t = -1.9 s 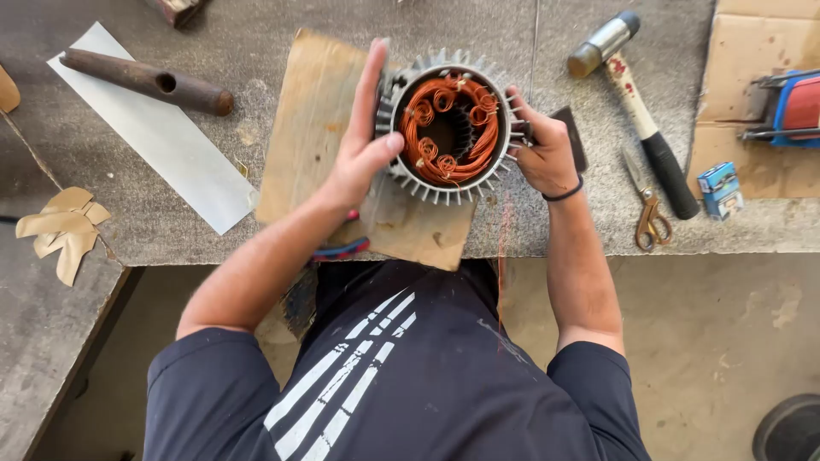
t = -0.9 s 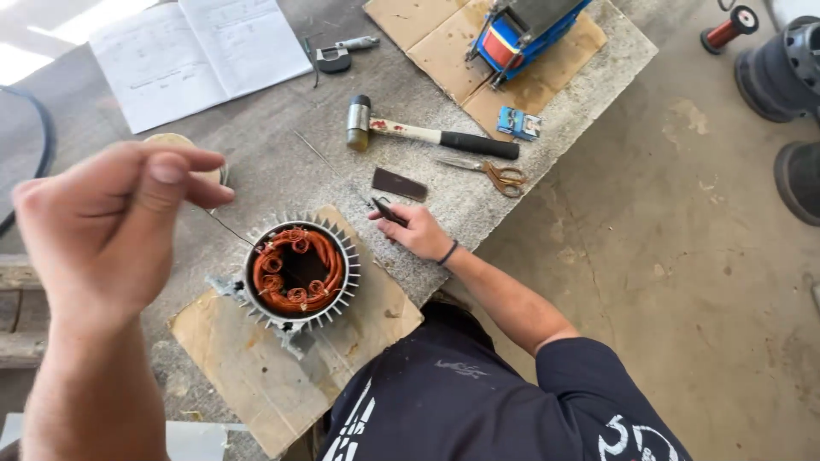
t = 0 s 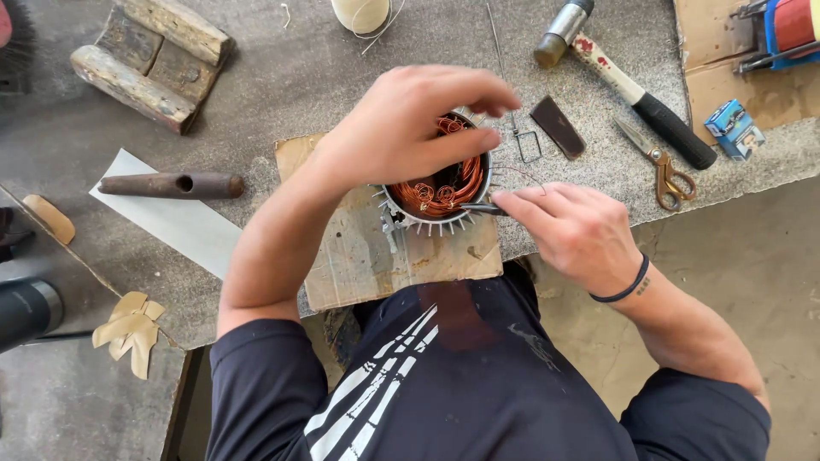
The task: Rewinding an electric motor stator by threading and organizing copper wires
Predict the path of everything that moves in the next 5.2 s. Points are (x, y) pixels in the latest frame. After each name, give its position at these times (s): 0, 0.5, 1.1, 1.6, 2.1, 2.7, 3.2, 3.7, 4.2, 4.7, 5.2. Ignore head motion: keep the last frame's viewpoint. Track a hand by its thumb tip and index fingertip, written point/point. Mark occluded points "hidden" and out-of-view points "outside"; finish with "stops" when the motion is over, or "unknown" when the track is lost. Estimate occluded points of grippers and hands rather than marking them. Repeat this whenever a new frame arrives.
small dark metal snips: (486, 209) (482, 210) (483, 209) (487, 209) (483, 208) (502, 215) (490, 272) (512, 213) (493, 197) stops
left hand: (499, 133)/(511, 110) (466, 164)/(467, 166) (466, 183)/(461, 188) (456, 195)/(451, 192) (459, 197)/(455, 197) (454, 203)/(451, 202) (478, 293)/(473, 274) (329, 203)/(324, 184) (453, 237)/(451, 212) (454, 237)/(459, 208) (456, 226)/(458, 207)
right hand: (527, 208)/(499, 199) (540, 213)/(498, 197) (526, 205)/(487, 191) (525, 197)/(511, 200) (523, 205)/(493, 197) (504, 221)/(500, 207) (497, 271)/(486, 260) (550, 202)/(518, 201) (521, 181)/(523, 183) (518, 185)/(534, 196) (511, 187)/(517, 192)

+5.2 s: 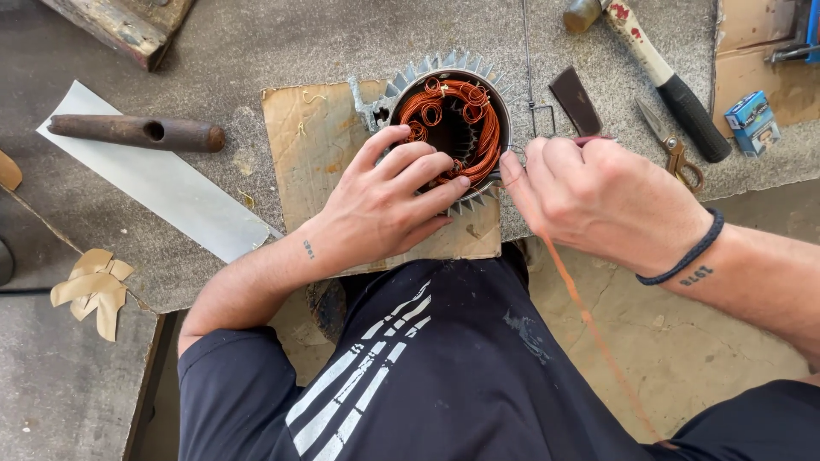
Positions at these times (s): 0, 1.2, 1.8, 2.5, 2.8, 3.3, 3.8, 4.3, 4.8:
small dark metal snips: (496, 175) (533, 178) (487, 259) (512, 210) (498, 212) (528, 139) (528, 156) (530, 175) (508, 166)
left hand: (458, 205)/(463, 183) (457, 211)/(477, 182) (473, 273)/(481, 250) (333, 150)/(312, 100) (395, 137)/(383, 84) (405, 229)/(369, 166) (466, 176)/(453, 152) (450, 181)/(439, 182) (467, 177)/(456, 161)
right hand: (525, 166)/(529, 172) (545, 161)/(536, 160) (516, 247)/(491, 241) (486, 213)/(506, 179) (465, 210)/(508, 175) (502, 129)/(509, 110) (531, 161)/(521, 137) (535, 166)/(525, 143) (533, 151)/(515, 127)

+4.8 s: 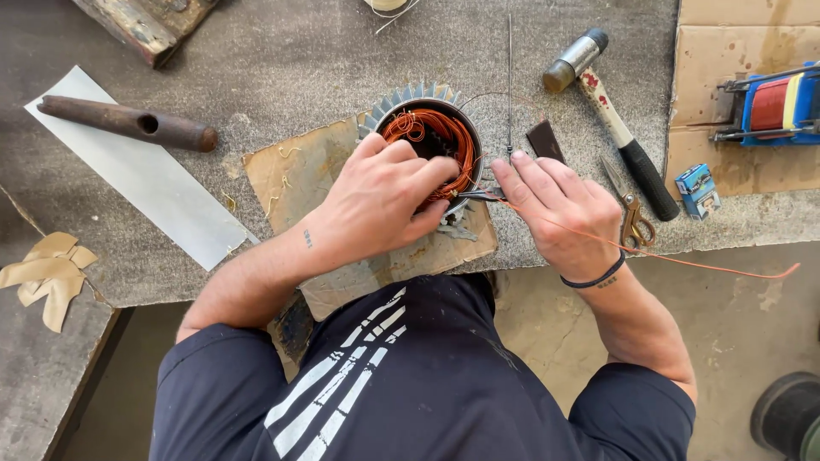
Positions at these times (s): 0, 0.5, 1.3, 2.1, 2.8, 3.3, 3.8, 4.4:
small dark metal snips: (484, 196) (482, 193) (470, 198) (499, 249) (517, 243) (510, 231) (520, 227) (520, 224)
left hand: (447, 202)/(438, 186) (440, 193)/(435, 191) (443, 189)/(439, 192) (455, 248)/(466, 226) (319, 240)/(335, 239) (455, 198)/(452, 179) (448, 187)/(464, 158) (430, 198)/(441, 175)
right hand: (507, 185)/(494, 162) (515, 181)/(497, 163) (501, 185)/(472, 173) (498, 247)/(492, 236) (521, 247)/(513, 226) (514, 228)/(512, 212) stops

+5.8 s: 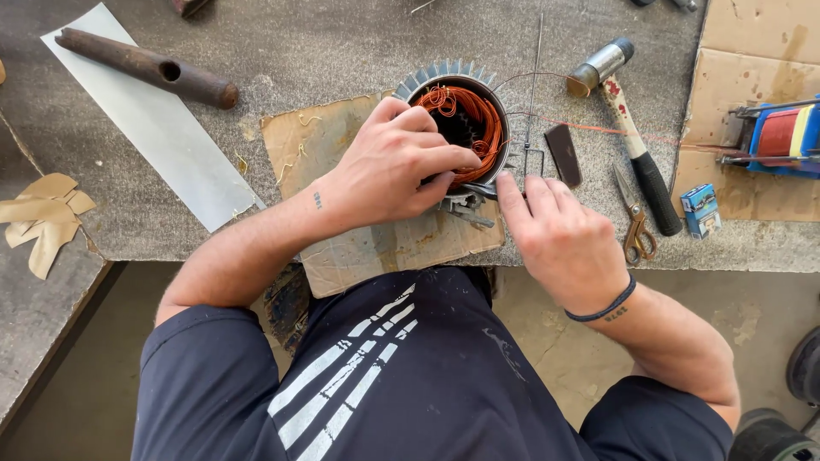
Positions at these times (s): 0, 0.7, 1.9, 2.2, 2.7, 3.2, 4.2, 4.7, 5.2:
finned motor stator with copper windings: (450, 132) (453, 130) (446, 136) (446, 136) (446, 136) (443, 143) (446, 148) (460, 144) (454, 138)
small dark metal snips: (482, 190) (480, 186) (459, 260) (442, 262) (480, 245) (470, 239) (498, 222) (490, 210) (481, 203)
left hand: (452, 172)/(476, 163) (452, 171)/(475, 161) (425, 283)/(434, 249) (424, 268)/(426, 255) (349, 178)/(347, 140) (383, 105)/(413, 79) (447, 201)/(436, 182) (452, 174)/(456, 181) (431, 171)/(446, 181)
right hand: (524, 199)/(505, 178) (518, 186)/(496, 170) (468, 261)/(456, 245) (453, 261)/(439, 246) (474, 250)/(469, 235) (467, 237)/(457, 223) (503, 232)/(500, 218) (525, 210)/(509, 200) (512, 204)/(500, 187)

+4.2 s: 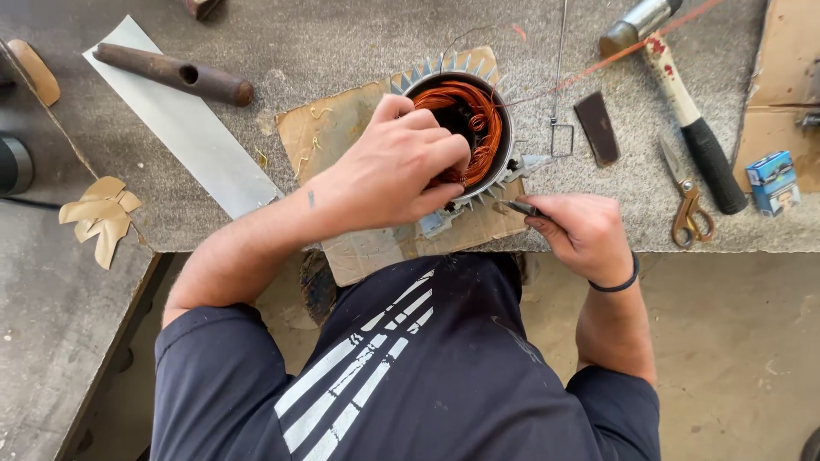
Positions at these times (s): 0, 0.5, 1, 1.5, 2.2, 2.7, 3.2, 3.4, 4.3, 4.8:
small dark metal snips: (521, 207) (508, 196) (496, 190) (490, 188) (495, 187) (502, 192) (547, 224) (520, 252) (518, 194) (504, 183)
left hand: (461, 188)/(448, 169) (461, 161)/(466, 168) (439, 158)/(456, 168) (464, 171)/(466, 177) (465, 170)/(469, 179) (469, 175)/(451, 185) (461, 182)/(474, 180) (475, 254)/(504, 213) (342, 126)/(338, 86) (463, 170)/(478, 171)
right hand: (526, 218)/(523, 203) (546, 195)/(528, 184) (530, 189)/(516, 171) (530, 186)/(515, 169) (526, 180)/(516, 172) (529, 183)/(523, 183) (549, 228)/(552, 211) (533, 251)/(529, 232) (557, 192)/(543, 186) (552, 161)/(543, 175)

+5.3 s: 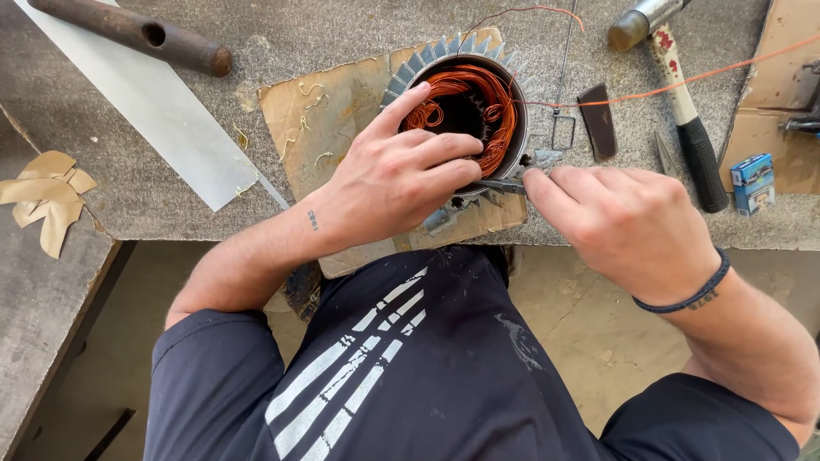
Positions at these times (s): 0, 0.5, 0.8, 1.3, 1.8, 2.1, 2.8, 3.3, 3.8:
right hand: (561, 180)/(543, 183) (545, 164)/(540, 177) (530, 185)/(526, 175) (565, 188)/(547, 187) (573, 201)/(573, 211) (573, 198)/(566, 209) (578, 182)/(569, 192) (573, 190)/(567, 207) (557, 196)/(556, 210)

